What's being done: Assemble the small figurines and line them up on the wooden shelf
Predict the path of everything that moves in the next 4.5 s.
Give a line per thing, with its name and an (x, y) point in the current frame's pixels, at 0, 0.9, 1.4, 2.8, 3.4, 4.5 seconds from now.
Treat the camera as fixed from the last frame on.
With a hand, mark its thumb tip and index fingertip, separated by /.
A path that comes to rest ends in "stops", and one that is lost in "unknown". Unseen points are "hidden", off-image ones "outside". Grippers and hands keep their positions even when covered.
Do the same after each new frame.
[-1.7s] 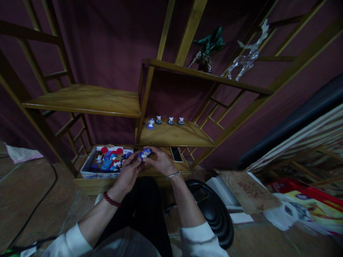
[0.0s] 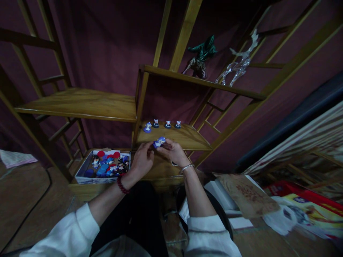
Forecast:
purple and white figurine on a round base: (159, 143) (163, 134) (162, 131) stops
left hand: (152, 152)/(155, 143) (159, 145)/(162, 138) (162, 142)/(162, 136) (162, 141)/(159, 134) (162, 141)/(159, 134) (155, 136)/(155, 131)
right hand: (157, 150)/(157, 143) (161, 139)/(161, 135) (160, 135)/(161, 133) stops

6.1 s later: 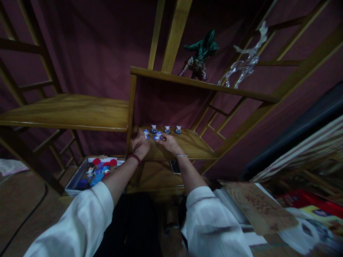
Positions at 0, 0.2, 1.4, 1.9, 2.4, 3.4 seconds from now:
right hand: (156, 141)/(159, 139) (157, 141)/(159, 139) (135, 176)/(129, 168) (111, 184)/(109, 182) stops

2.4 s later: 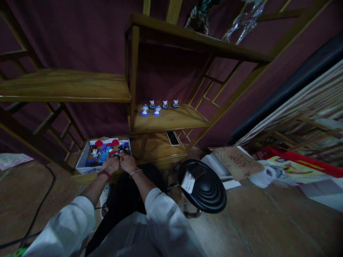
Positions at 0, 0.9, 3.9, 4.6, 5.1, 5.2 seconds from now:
right hand: (122, 156)/(119, 158) (121, 157)/(118, 158) (120, 161)/(119, 156) (116, 160)/(118, 155) stops

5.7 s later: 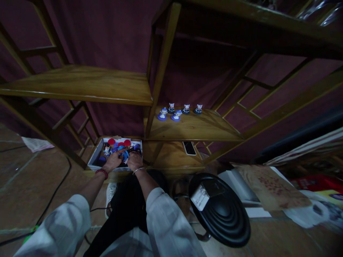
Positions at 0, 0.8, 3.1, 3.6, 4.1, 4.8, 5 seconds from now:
right hand: (129, 159)/(128, 158) (129, 160)/(129, 157) (126, 161)/(126, 154) (128, 158)/(128, 153) (130, 157)/(128, 151) (128, 158)/(127, 156) (128, 158)/(129, 156)

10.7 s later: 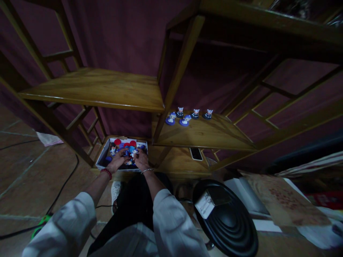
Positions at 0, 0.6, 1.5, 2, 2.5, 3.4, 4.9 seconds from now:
right hand: (136, 155)/(137, 149) (137, 155)/(137, 148) (137, 156)/(135, 148) (136, 155)/(135, 148) (134, 157)/(133, 151) (138, 155)/(136, 151) (116, 155)/(112, 151)

